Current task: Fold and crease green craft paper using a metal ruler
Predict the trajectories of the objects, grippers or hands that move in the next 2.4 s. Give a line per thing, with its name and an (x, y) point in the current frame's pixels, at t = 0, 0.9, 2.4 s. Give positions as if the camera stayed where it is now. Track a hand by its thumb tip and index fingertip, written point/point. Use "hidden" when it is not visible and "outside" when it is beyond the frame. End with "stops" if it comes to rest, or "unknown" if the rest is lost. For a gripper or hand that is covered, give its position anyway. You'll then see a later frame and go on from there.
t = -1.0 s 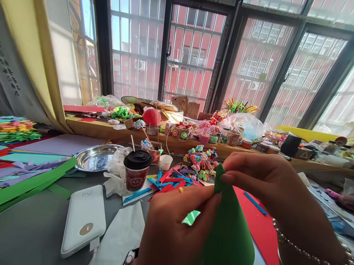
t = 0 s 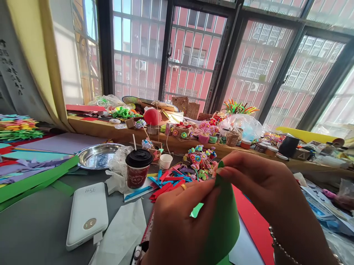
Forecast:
green craft paper sheet: (224, 221) (230, 230) (262, 224)
left hand: (215, 192)/(224, 187) (221, 203)/(230, 201) (236, 205)/(231, 168)
right hand: (217, 170)/(218, 170) (229, 166)/(226, 179) (280, 168)/(276, 164)

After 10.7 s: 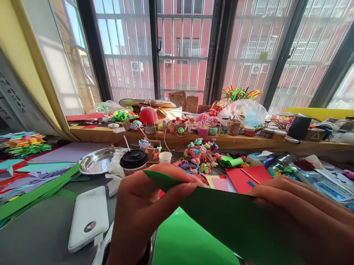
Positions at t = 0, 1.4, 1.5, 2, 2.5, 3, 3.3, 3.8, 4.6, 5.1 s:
green craft paper sheet: (232, 221) (259, 228) (259, 229) (255, 228) (247, 227) (239, 224) (232, 222) (228, 216) (235, 213) (236, 208)
left hand: (197, 182)/(199, 184) (217, 205)/(227, 200) (216, 204)/(226, 202) (227, 211)/(241, 207) (215, 189)/(218, 185) (215, 177)/(213, 176) (212, 170)/(211, 169) (214, 177)/(211, 178) (222, 183)/(220, 183) (225, 190)/(221, 190)
right hand: (272, 209)/(255, 202) (267, 226)/(249, 209) (267, 225)/(248, 209) (251, 221)/(240, 209) (254, 205)/(245, 205) (243, 183)/(238, 186) (237, 175)/(232, 175) (240, 168)/(236, 169) (260, 160)/(257, 156) (275, 160)/(274, 151)

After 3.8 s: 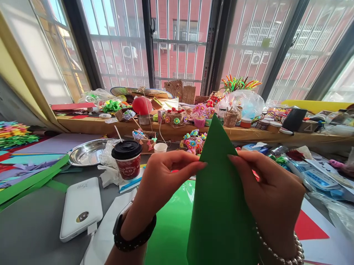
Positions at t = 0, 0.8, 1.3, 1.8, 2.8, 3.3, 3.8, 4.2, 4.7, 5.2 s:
green craft paper sheet: (220, 206) (228, 202) (229, 197) (219, 201) (209, 190) (208, 194) (205, 186) (205, 186) (206, 190) (210, 186)
left hand: (207, 167)/(204, 168) (216, 174)/(214, 173) (219, 180)/(214, 180) (200, 170)/(196, 173) (186, 161)/(183, 161) (185, 160)/(180, 162) (182, 155)/(178, 157) (181, 157)/(179, 157) (182, 155)/(178, 157) (186, 158)/(183, 161)
right hand: (235, 158)/(231, 159) (256, 150)/(253, 146) (272, 149)/(271, 141) (244, 154)/(244, 151) (237, 163)/(239, 166) (237, 162)/(238, 168) (230, 170)/(237, 171) (230, 167)/(237, 172) (232, 165)/(238, 171) (236, 164)/(241, 171)

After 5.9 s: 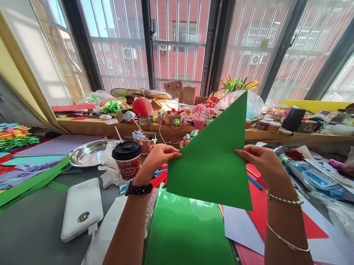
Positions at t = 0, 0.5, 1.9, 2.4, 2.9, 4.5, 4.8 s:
green craft paper sheet: (216, 163) (216, 163) (216, 141) (211, 140) (168, 111) (143, 119) (139, 111)
left hand: (183, 155)/(181, 157) (180, 152)/(176, 157) (178, 135)/(182, 135) (199, 148)/(201, 144) (171, 134)/(169, 129) (161, 132)/(156, 125) (171, 134)/(159, 123)
right hand: (235, 152)/(236, 155) (238, 149)/(239, 152) (242, 145)/(239, 139) (240, 145)/(238, 138) (216, 154)/(214, 151) (214, 155)/(213, 162) (219, 166)/(218, 170)

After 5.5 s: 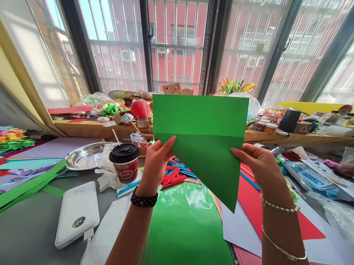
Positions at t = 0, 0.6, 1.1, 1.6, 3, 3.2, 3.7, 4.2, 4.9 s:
green craft paper sheet: (205, 138) (208, 149) (208, 154) (215, 161) (207, 151) (201, 191) (193, 249) (197, 245) (197, 250)
left hand: (176, 139)/(175, 137) (166, 140)/(166, 139) (177, 148)/(176, 142) (165, 151)/(165, 155) (192, 150)/(193, 152) (191, 177)/(184, 181) (189, 214)/(190, 200) (179, 249)/(185, 216) outside/(173, 236)
right hand: (233, 151)/(230, 150) (237, 153)/(234, 149) (238, 155)/(238, 153) (241, 157)/(240, 150) (230, 151)/(229, 147) (230, 193)/(228, 186) (208, 225)/(202, 204) outside/(180, 214) (198, 226)/(192, 201)

